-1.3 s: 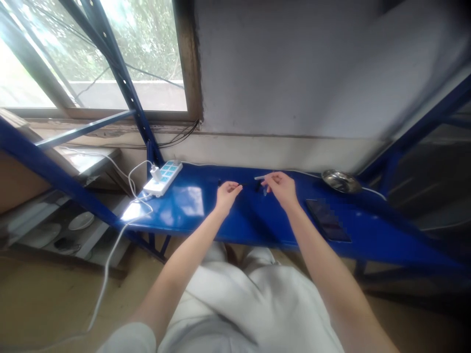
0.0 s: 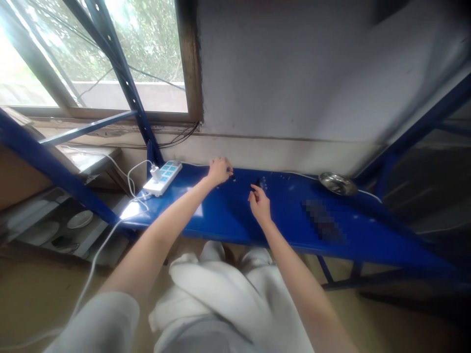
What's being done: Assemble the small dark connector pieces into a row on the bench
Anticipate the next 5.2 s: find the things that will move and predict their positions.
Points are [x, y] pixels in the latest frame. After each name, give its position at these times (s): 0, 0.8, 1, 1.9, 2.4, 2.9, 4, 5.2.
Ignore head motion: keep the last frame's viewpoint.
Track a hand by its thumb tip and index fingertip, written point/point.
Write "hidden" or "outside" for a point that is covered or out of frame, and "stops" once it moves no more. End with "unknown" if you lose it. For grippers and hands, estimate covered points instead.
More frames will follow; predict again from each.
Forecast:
dark connector piece: [232, 175] hidden hidden hidden hidden [223, 183] stops
left hand: [232, 173]/[232, 174] [223, 182]/[223, 181] [223, 182]/[223, 182] [223, 182]/[224, 181] [235, 180]/[238, 177] [253, 195]/[257, 184] [237, 193]/[237, 192] [242, 188]/[243, 186]
right hand: [252, 193]/[250, 186] [249, 199]/[246, 194] [250, 199]/[246, 195] [251, 199]/[248, 195] [262, 196]/[260, 198] [260, 200]/[261, 197] [254, 199]/[255, 194] [249, 200]/[242, 195]

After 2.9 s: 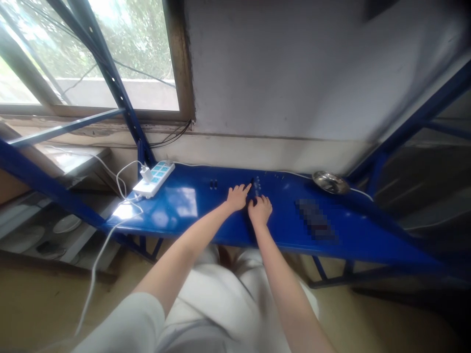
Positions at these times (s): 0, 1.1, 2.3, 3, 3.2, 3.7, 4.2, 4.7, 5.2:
dark connector piece: hidden [227, 194] [234, 189] [234, 181] [224, 179] [223, 181] stops
left hand: [246, 195]/[251, 184] [230, 194]/[230, 193] [234, 189]/[235, 187] [232, 179]/[233, 180] [224, 177]/[224, 177] [219, 181]/[220, 181] [220, 182]/[221, 181] [220, 183]/[221, 180] [245, 193]/[253, 183]
right hand: [253, 201]/[254, 197] [247, 200]/[248, 194] [242, 200]/[235, 196] [240, 201]/[236, 193] [241, 201]/[236, 194] [241, 201]/[236, 195] [241, 201]/[237, 195] [241, 201]/[237, 196] [252, 199]/[248, 194]

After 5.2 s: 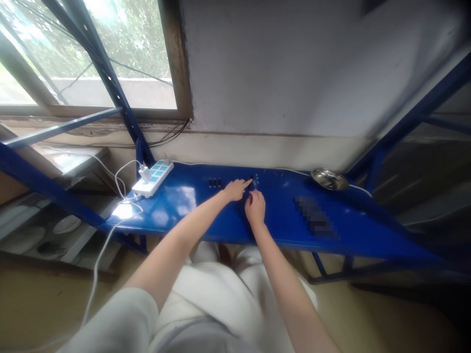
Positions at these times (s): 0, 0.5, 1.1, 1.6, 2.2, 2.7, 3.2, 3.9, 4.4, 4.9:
dark connector piece: hidden [248, 185] [236, 189] [234, 184] [235, 183] [235, 180] [239, 184] [239, 180] [225, 182] [224, 183]
left hand: [244, 191]/[252, 180] [247, 190]/[251, 184] [237, 189]/[238, 190] [235, 185]/[236, 186] [234, 182]/[235, 183] [230, 178]/[233, 176] [237, 183]/[240, 182] [240, 181]/[241, 180] [225, 180]/[225, 180] [224, 179]/[224, 179]
right hand: [251, 197]/[247, 192] [252, 198]/[248, 192] [253, 198]/[255, 191] [249, 195]/[253, 189] [243, 195]/[241, 189] [243, 195]/[238, 188] [242, 195]/[238, 188] [241, 197]/[238, 191] stops

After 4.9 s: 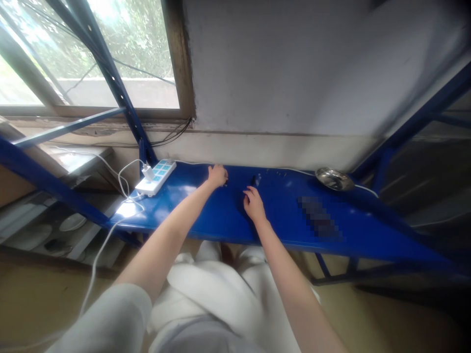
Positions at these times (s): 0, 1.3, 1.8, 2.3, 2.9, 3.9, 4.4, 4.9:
left hand: [227, 178]/[226, 179] [246, 177]/[249, 177] [250, 188]/[255, 176] [249, 185]/[251, 186] [230, 193]/[229, 193] stops
right hand: [246, 197]/[241, 192] [254, 196]/[250, 191] [257, 196]/[252, 191] [256, 197]/[253, 191] [251, 191]/[252, 186] [253, 187]/[250, 187] [249, 189]/[248, 190] [244, 189]/[244, 191]

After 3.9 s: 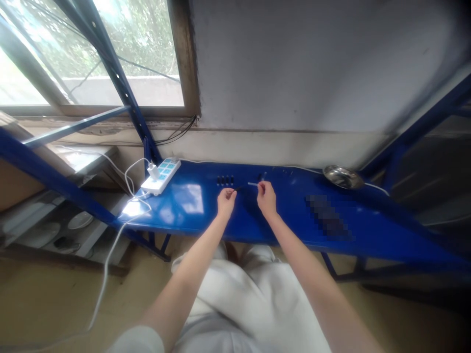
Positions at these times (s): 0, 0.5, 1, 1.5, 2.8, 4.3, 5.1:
dark connector piece: [238, 191] [237, 190] [239, 191] [240, 193] [237, 181] stops
right hand: [260, 186]/[257, 185] [256, 187]/[255, 188] [250, 187]/[251, 189] [244, 196]/[242, 196] [239, 185]/[240, 184] [246, 191]/[243, 190] [248, 190]/[245, 189]

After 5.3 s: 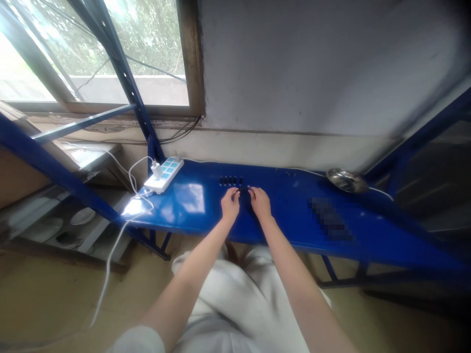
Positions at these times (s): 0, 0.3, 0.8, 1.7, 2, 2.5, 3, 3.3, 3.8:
dark connector piece: [241, 190] [241, 190] [245, 191] [246, 193] [246, 193] [252, 190] [246, 183] stops

